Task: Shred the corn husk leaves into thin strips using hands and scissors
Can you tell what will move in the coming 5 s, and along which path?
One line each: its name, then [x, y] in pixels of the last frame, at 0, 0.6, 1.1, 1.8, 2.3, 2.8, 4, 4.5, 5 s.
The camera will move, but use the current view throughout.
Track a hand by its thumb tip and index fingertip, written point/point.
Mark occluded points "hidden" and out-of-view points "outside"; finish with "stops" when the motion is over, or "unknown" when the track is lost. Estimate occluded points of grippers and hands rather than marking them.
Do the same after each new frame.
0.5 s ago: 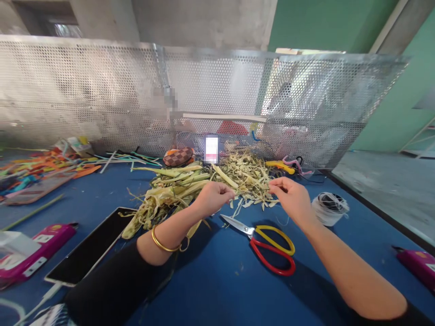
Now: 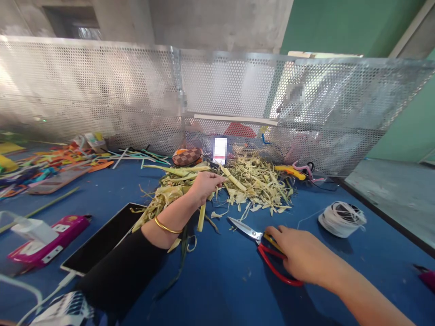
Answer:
red and yellow scissors: [265, 244] [274, 214] [280, 216] [279, 214] [275, 217] [277, 218] [278, 231] stops
narrow corn husk leaf: [205, 224] [204, 218] [208, 225] hidden hidden [194, 212] stops
long pale corn husk leaf: [233, 179] [233, 179] [233, 179] [233, 179] hidden hidden [255, 218] [257, 216] [301, 212]
right hand: [292, 257]/[269, 241] [277, 210]/[262, 208] [279, 201]/[260, 209] [274, 213]/[280, 207] [273, 217]/[275, 210] [273, 217]/[276, 212] [258, 197]/[256, 199] [265, 194]/[266, 194] [298, 177]/[297, 180]

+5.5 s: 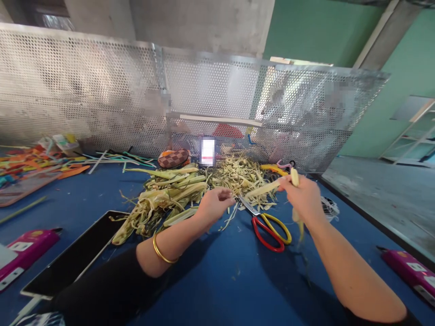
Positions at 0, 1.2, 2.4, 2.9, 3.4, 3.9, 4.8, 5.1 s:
long pale corn husk leaf: [296, 195] [249, 206] [245, 211] [242, 207] [240, 210] [266, 206] [251, 238] [251, 238]
short corn husk strip: [262, 189] [281, 206] stops
long thin corn husk strip: hidden hidden hidden hidden hidden [237, 194] [243, 216] [260, 202]
left hand: [235, 201]/[235, 195] [254, 208]/[252, 212] [248, 201]/[239, 210] [244, 195]/[239, 204] [247, 200]/[241, 207] [233, 192]/[232, 196] [244, 201]/[241, 206] [236, 194]/[235, 204]
right hand: [279, 180]/[279, 186] [258, 188]/[250, 188] [249, 193]/[249, 196] [251, 191]/[250, 192] [247, 198]/[249, 198] [265, 187]/[265, 187] [250, 194]/[244, 195] [250, 193]/[251, 195]

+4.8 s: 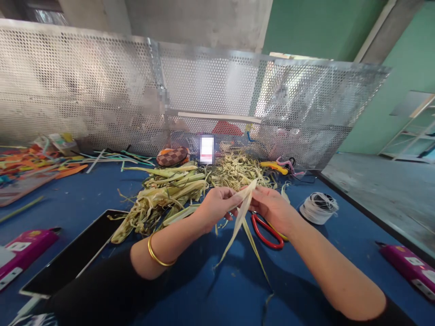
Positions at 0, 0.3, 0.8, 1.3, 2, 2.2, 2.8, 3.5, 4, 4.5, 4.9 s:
red and yellow scissors: [264, 229] [264, 229] [264, 229] [264, 229] [264, 229] [264, 229] [264, 229] [264, 229] [261, 223] [258, 220] [262, 206]
long pale corn husk leaf: [251, 240] [251, 240] [251, 240] [251, 240] [251, 240] [251, 240] [230, 202] [211, 181] [190, 160] [180, 152] [173, 150]
long thin corn husk strip: [241, 213] [258, 198] [266, 199] [277, 197] [298, 207] [303, 210] stops
left hand: [242, 198]/[240, 204] [235, 192]/[234, 201] [237, 193]/[238, 206] [225, 187]/[233, 179] [232, 198]/[235, 206] [231, 196]/[233, 203] [232, 186]/[230, 190] [206, 166]/[205, 167] [186, 152]/[184, 152] [176, 146]/[175, 148] [171, 146]/[169, 147]
right hand: [249, 191]/[243, 192] [248, 190]/[249, 193] [251, 189]/[258, 196] [263, 182]/[269, 191] [267, 194]/[272, 188] [239, 222]/[246, 222] [231, 211]/[236, 212] [232, 209]/[236, 219] [271, 217]/[266, 211] [265, 224]/[259, 217] [255, 210]/[255, 205]

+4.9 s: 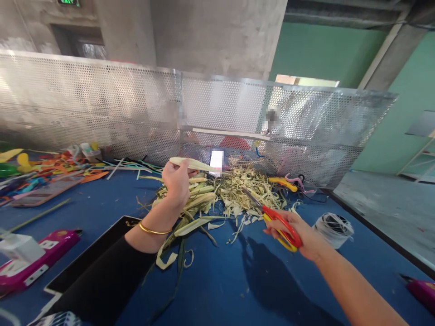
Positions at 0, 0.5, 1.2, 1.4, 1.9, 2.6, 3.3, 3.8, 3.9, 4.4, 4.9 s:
red and yellow scissors: [274, 222] [268, 222] [271, 222] [272, 222] [257, 259] [277, 224] [275, 228] [273, 226] [272, 226] [265, 258] [265, 274]
long pale corn husk leaf: [194, 165] [206, 168] [215, 174] [214, 173] [223, 198] [230, 197] [238, 199] [237, 199] [238, 200] [227, 210] [244, 229]
left hand: [189, 159]/[187, 160] [198, 162]/[195, 163] [209, 169]/[204, 168] [207, 168]/[203, 165] [226, 180]/[227, 180] [239, 187]/[241, 194] [246, 194]/[239, 205] [245, 196]/[240, 203] [245, 196]/[240, 204] [229, 185]/[229, 185] [242, 200]/[241, 198]
right hand: [266, 226]/[266, 222] [263, 210]/[254, 216] [262, 208]/[254, 216] [262, 207]/[257, 218] [257, 271]/[245, 256] [264, 227]/[258, 209] [259, 229]/[254, 214] [257, 228]/[251, 222] [256, 226]/[254, 225] [278, 262]/[253, 248] [276, 283]/[254, 262]

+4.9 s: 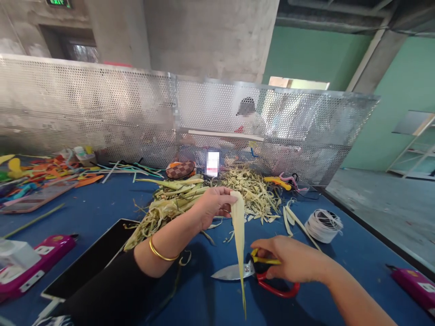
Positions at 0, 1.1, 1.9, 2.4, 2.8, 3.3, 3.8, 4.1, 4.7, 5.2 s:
red and yellow scissors: [260, 269] [260, 269] [260, 269] [260, 269] [260, 269] [260, 269] [254, 271] [265, 254] [270, 235] [269, 236]
long pale corn husk leaf: [239, 226] [244, 237] [245, 233] [241, 232] [233, 233] [224, 218] [223, 207] [216, 203] [223, 204] [226, 208]
left hand: [238, 200]/[236, 197] [246, 210]/[237, 209] [240, 199]/[239, 205] [241, 204]/[239, 207] [247, 211]/[240, 214] [238, 206]/[236, 205] [234, 203]/[231, 203] [229, 197]/[226, 197] [235, 201]/[233, 199] [238, 205]/[237, 204]
right hand: [271, 278]/[250, 258] [241, 207]/[246, 209] [242, 204]/[246, 209] [243, 203]/[244, 206] [244, 205]/[246, 208] [252, 225]/[251, 225] [277, 279]/[250, 262] [268, 262]/[252, 242] [258, 238]/[257, 224] [258, 238]/[253, 224]

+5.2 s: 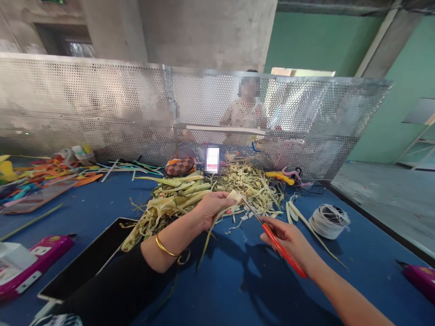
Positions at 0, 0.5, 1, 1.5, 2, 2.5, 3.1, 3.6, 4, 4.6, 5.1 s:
red and yellow scissors: [271, 235] [271, 236] [261, 251] [262, 260] stops
long pale corn husk leaf: [226, 205] [225, 204] [221, 211] [243, 224] [246, 238] [248, 239] [248, 237] [244, 236] [244, 236] [244, 237] [245, 231]
left hand: [238, 202]/[237, 201] [238, 201]/[237, 201] [232, 195]/[231, 191] [241, 202]/[237, 199] [245, 209]/[245, 211] [246, 208]/[248, 213] [247, 206]/[247, 212] [250, 205]/[247, 212] [248, 203]/[245, 213] [244, 203]/[243, 211] [247, 207]/[245, 213]
right hand: [258, 236]/[254, 221] [256, 236]/[252, 224] [275, 253]/[253, 241] [262, 230]/[253, 221] [245, 209]/[247, 210] [247, 206]/[249, 209] [248, 205]/[250, 209] [246, 206]/[249, 208] [247, 206]/[250, 209] [245, 207]/[250, 213] [247, 206]/[253, 214]

